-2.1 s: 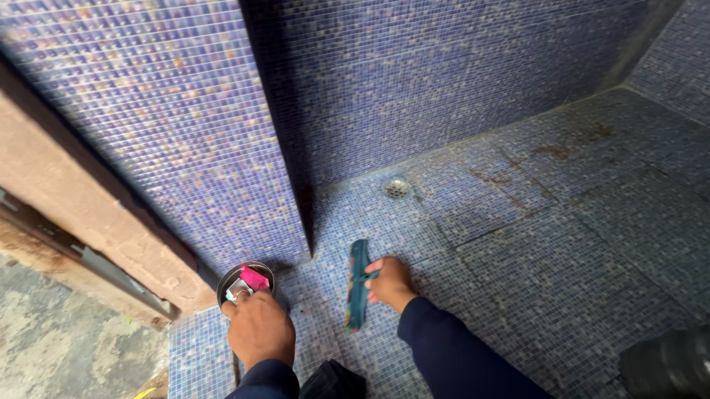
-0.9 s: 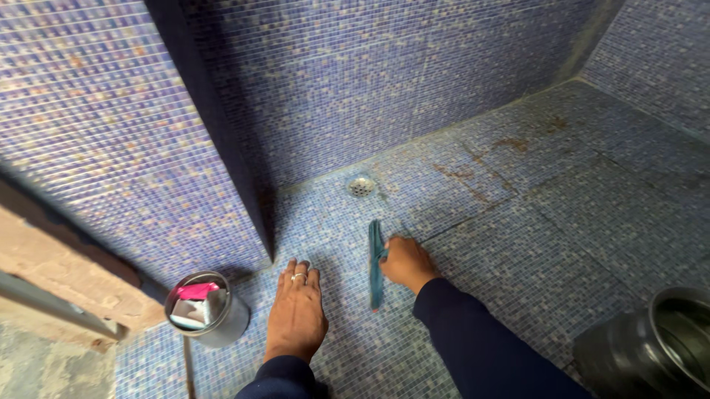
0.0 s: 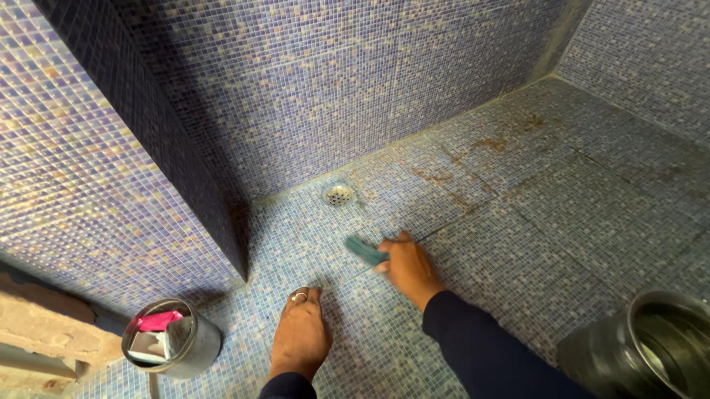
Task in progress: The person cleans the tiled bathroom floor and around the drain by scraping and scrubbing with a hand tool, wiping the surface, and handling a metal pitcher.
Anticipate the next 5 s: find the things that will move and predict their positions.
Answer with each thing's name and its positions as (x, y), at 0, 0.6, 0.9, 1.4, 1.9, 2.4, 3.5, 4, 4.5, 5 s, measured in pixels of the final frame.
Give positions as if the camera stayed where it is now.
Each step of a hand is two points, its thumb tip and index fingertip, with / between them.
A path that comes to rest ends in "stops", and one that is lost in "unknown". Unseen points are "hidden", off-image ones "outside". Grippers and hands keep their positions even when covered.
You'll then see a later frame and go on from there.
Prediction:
teal scrub brush head: (379, 260) (340, 267) (344, 267) (315, 240) (275, 254) (299, 211) (446, 247) (403, 270) (457, 264) (406, 260)
left hand: (313, 318)/(315, 290) (296, 321)/(296, 282) (284, 322)/(286, 274) (279, 297)/(268, 252) (300, 282)/(259, 238) (325, 259)/(291, 213) (368, 286)/(353, 245) (363, 302)/(352, 256) (394, 306)/(382, 264) (412, 305)/(388, 255)
right hand: (384, 266)/(382, 256) (342, 275)/(337, 263) (347, 263)/(342, 264) (316, 243)/(310, 238) (270, 244)/(270, 236) (295, 202)/(305, 192) (452, 242)/(462, 241) (404, 261)/(418, 258) (457, 258)/(474, 256) (403, 251)/(413, 241)

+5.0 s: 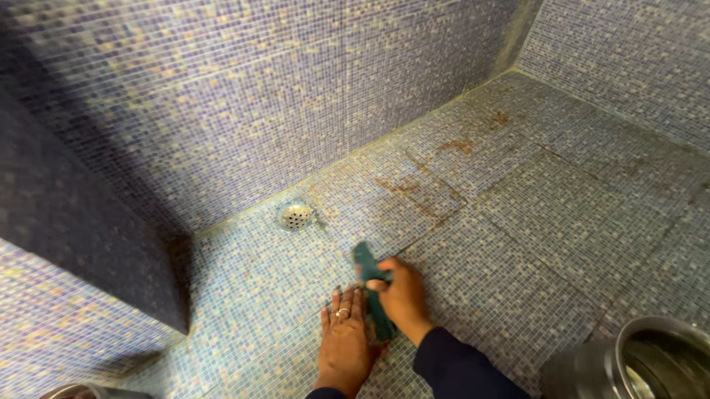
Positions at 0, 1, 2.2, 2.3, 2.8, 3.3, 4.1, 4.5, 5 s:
teal scrub brush head: (375, 290) (399, 234) (322, 223) (317, 226) (326, 232) (309, 291) (339, 287) (322, 295) (318, 314)
left hand: (385, 345)/(354, 290) (382, 313)/(361, 239) (381, 304)/(335, 241) (379, 302)/(331, 242) (343, 314)/(293, 263) (323, 339)/(270, 295) (320, 369)/(267, 314) (321, 371)/(269, 315) (317, 378)/(268, 320)
right hand: (371, 280)/(381, 268) (399, 224)/(411, 217) (322, 218)/(320, 204) (317, 227)/(315, 211) (339, 234)/(336, 221) (323, 294)/(319, 280) (355, 301)/(348, 286) (333, 308)/(333, 304) (334, 322)/(331, 316)

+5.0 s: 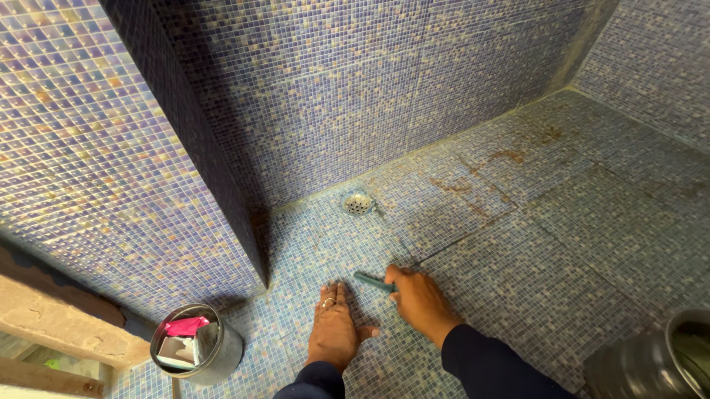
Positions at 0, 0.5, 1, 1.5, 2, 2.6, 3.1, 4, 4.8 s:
teal scrub brush head: (380, 285) (402, 277) (387, 282) (366, 299) (385, 305) (397, 284) (403, 291) stops
left hand: (378, 337)/(337, 284) (378, 337)/(339, 286) (377, 340)/(339, 289) (373, 343)/(335, 292) (368, 348)/(331, 296) (370, 362)/(341, 303) (370, 373)/(357, 302) (367, 353)/(354, 315) (370, 349)/(349, 315)
right hand: (395, 293)/(393, 287) (418, 291)/(416, 278) (399, 296)/(397, 290) (383, 314)/(375, 304) (379, 300)/(382, 292) (372, 328)/(385, 293) (366, 339)/(365, 306) (371, 339)/(378, 309) (374, 344)/(376, 312)

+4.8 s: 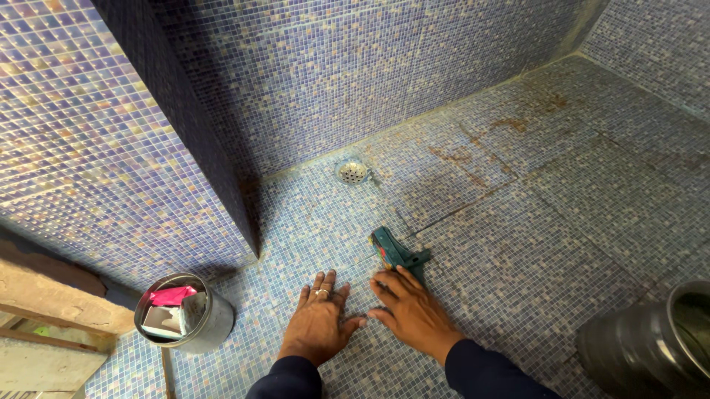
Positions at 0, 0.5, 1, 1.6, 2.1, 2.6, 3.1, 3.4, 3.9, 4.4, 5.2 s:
left hand: (367, 320)/(345, 285) (358, 315)/(340, 289) (349, 310)/(337, 288) (307, 299)/(312, 273) (150, 309)/(154, 288) (154, 293)/(145, 261) (320, 275)/(314, 257) (330, 315)/(326, 286) (325, 315)/(324, 303) (322, 317)/(321, 305) (257, 272)/(258, 249)
right hand: (370, 315)/(373, 283) (361, 298)/(359, 280) (361, 285)/(361, 289) (333, 277)/(341, 270) (159, 295)/(173, 290) (164, 285)/(156, 272) (330, 265)/(328, 258) (380, 282)/(374, 271) (357, 297)/(359, 292) (359, 283)/(364, 292) (272, 246)/(277, 249)

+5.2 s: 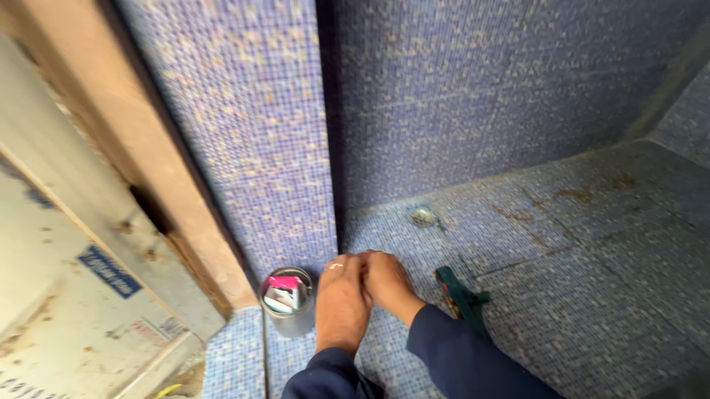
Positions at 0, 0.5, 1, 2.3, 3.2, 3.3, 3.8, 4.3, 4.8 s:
teal scrub brush head: (464, 301) (464, 301) (464, 301) (494, 300) (478, 302) (500, 297) (474, 277) (458, 274) (477, 300)
left hand: (361, 276)/(364, 259) (295, 253)/(285, 234) (401, 268)/(401, 257) (436, 334)/(438, 306) (421, 333)/(421, 300) (418, 326)/(415, 292) (420, 345)/(407, 296) (422, 343)/(408, 299) (418, 341)/(414, 310)
right hand: (362, 264)/(363, 269) (306, 255)/(301, 259) (404, 262)/(394, 253) (493, 301)/(505, 293) (478, 304)/(479, 287) (498, 293)/(500, 276) (477, 284)/(468, 280) (466, 280)/(455, 269) (474, 297)/(466, 282)

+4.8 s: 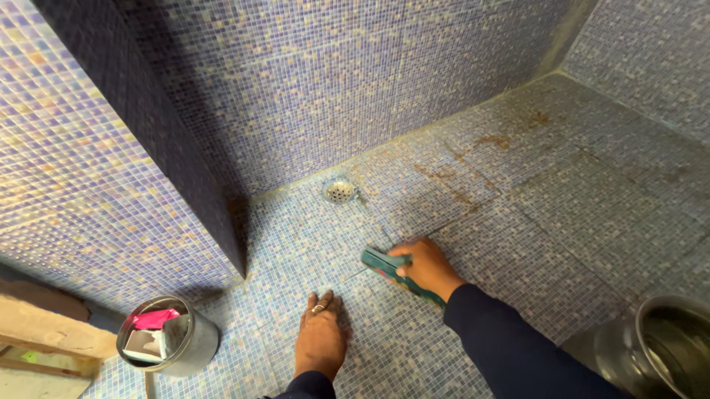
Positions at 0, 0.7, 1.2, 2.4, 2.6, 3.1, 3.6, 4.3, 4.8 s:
teal scrub brush head: (399, 274) (396, 283) (384, 270) (392, 275) stops
left hand: (344, 331)/(337, 297) (352, 313)/(344, 301) (344, 307)/(342, 304) (327, 313)/(330, 307) (319, 302)/(319, 302) (204, 282)/(209, 269) (101, 336)/(86, 314) (137, 318)/(108, 286) (241, 246)/(232, 215)
right hand: (397, 270)/(389, 255) (399, 282)/(400, 260) (369, 302)/(366, 287) (378, 278)/(375, 272) (371, 275)/(371, 275) (244, 258)/(241, 255) (144, 314)/(148, 319) (167, 310)/(177, 305) (274, 247)/(259, 230)

